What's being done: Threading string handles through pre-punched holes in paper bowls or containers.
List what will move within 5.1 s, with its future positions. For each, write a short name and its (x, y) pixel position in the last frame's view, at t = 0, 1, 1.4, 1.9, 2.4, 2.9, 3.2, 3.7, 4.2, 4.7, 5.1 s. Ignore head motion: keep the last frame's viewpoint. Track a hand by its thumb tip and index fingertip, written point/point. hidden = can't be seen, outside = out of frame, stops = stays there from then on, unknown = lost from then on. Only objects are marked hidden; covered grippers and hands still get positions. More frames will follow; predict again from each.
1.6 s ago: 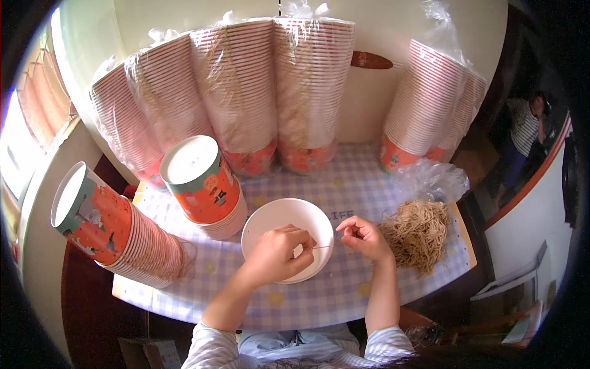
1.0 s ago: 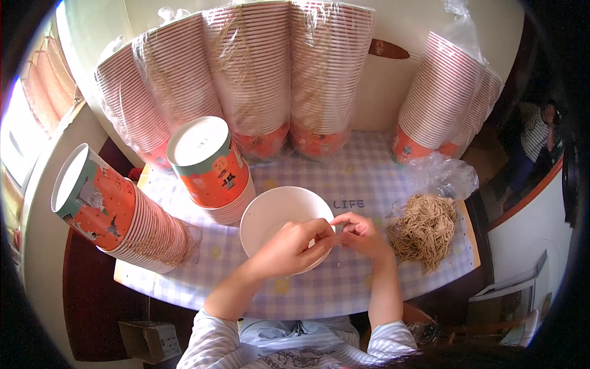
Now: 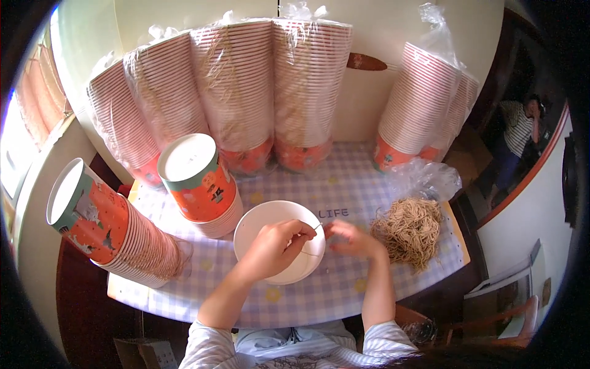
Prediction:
piece of tan twine: (315, 229) (329, 247) (317, 247) (322, 246) (309, 251) stops
left hand: (306, 238)/(311, 235) (325, 256)/(324, 251) (310, 247)/(312, 242) (310, 252)/(311, 248) (305, 253)/(303, 243) (304, 249)/(299, 238) (306, 255)/(302, 252) (309, 254)/(303, 251) (306, 249)/(306, 245) (307, 248)/(305, 243) (307, 251)/(310, 234)
right hand: (331, 245)/(326, 235) (338, 247)/(340, 245) (322, 252)/(322, 242) (322, 264)/(324, 260) (310, 261)/(313, 248) (310, 251)/(315, 246) (312, 249)/(317, 246) (313, 248)/(319, 247) (313, 247)/(316, 243) stops

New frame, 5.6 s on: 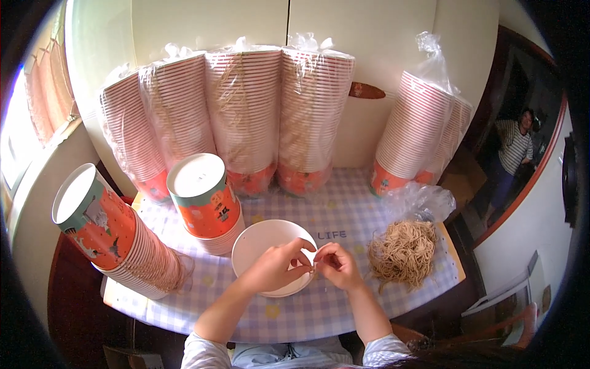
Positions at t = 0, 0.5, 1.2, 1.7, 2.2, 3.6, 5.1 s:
piece of tan twine: (313, 268) (311, 267) (313, 261) (313, 262) (314, 260) (312, 259) (296, 313)
left hand: (308, 269)/(312, 251) (309, 269)/(313, 251) (304, 266)/(302, 261) (307, 264)/(306, 257) (307, 264)/(306, 260) (309, 257)/(308, 256) (268, 301)/(269, 296)
right hand: (317, 264)/(318, 257) (311, 272)/(315, 264) (318, 261)/(321, 259) (318, 262)/(321, 259) (319, 261)/(322, 259) (315, 263)/(313, 262) (296, 331)/(286, 330)

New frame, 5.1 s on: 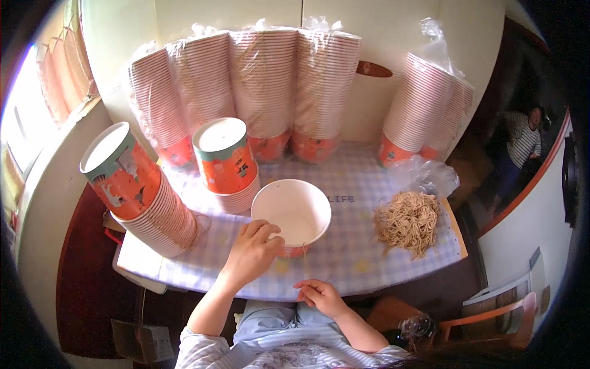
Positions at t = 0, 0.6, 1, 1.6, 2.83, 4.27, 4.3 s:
orange paper bowl with white inside: (291, 217) (293, 219) (293, 219) (293, 219) (297, 216) (314, 214) (313, 214)
piece of tan twine: (304, 269) (306, 270) (307, 270) (308, 279) (300, 299) (297, 293) (297, 293)
left hand: (279, 251)/(280, 245) (297, 280)/(303, 279) (306, 282)/(309, 283) (307, 271)/(312, 271) (302, 252)/(307, 251) (301, 258)/(304, 253) (301, 258)/(304, 253)
right hand: (303, 288)/(294, 287) (302, 297)/(294, 304) (305, 299)/(302, 311) (300, 308)/(302, 317) (297, 319)/(296, 323) stops

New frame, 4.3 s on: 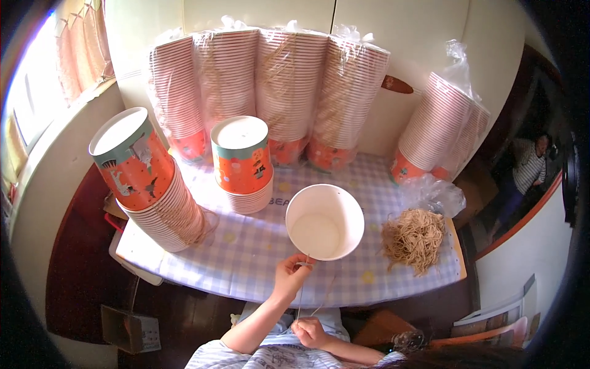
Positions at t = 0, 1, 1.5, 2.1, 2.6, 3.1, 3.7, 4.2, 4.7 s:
orange paper bowl with white inside: (324, 222) (318, 218) (317, 220) (296, 218) (326, 221) (347, 230) (360, 231) stops
piece of tan twine: (301, 300) (310, 262) (310, 261) (316, 262) (328, 275) (334, 283) (322, 295) (355, 267) (315, 226)
left hand: (308, 265)/(312, 260) (307, 267)/(307, 262) (307, 269)/(306, 268) (309, 270)/(309, 268) (315, 304)/(315, 301) (270, 329)/(270, 321) (287, 305)/(284, 301) (288, 242)/(284, 241) (312, 211)/(312, 212)
right hand: (294, 328)/(297, 331) (314, 254)/(317, 253) (318, 254)/(320, 254) (323, 254)/(326, 254) (345, 249)/(348, 249) (384, 238)/(386, 238) (308, 306)/(310, 294) (370, 277)/(373, 274) (330, 241)/(335, 239)

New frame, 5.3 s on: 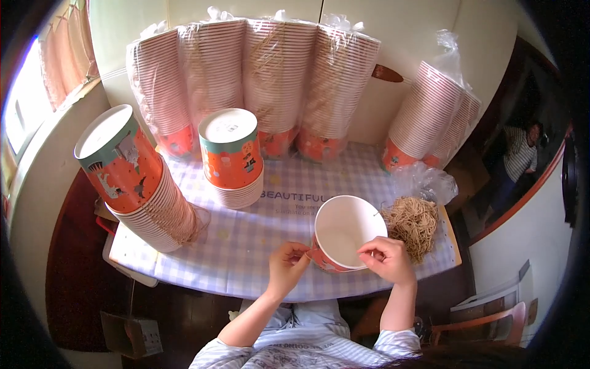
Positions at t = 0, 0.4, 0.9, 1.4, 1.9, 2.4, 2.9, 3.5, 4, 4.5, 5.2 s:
piece of tan twine: (334, 261) (333, 275) (333, 276) (331, 269) (339, 241) (332, 234) (332, 238) (327, 235) (327, 236) (328, 235) (324, 239)
left hand: (309, 252)/(307, 249) (315, 255)/(311, 252) (318, 254)/(316, 251) (324, 260)/(324, 256) (325, 231)/(327, 234) (324, 233)/(324, 234) (326, 242)/(327, 237) (323, 237)/(324, 235) (325, 239)/(323, 235) (322, 237)/(324, 232) (325, 242)/(321, 241)
right hand: (360, 257)/(362, 251) (338, 249)/(336, 242) (331, 250)/(327, 244) (338, 245)/(337, 241) (350, 237)/(352, 232) (329, 254)/(329, 252) (338, 241)/(338, 236) (330, 237)/(326, 228) (329, 241)/(331, 235) stops

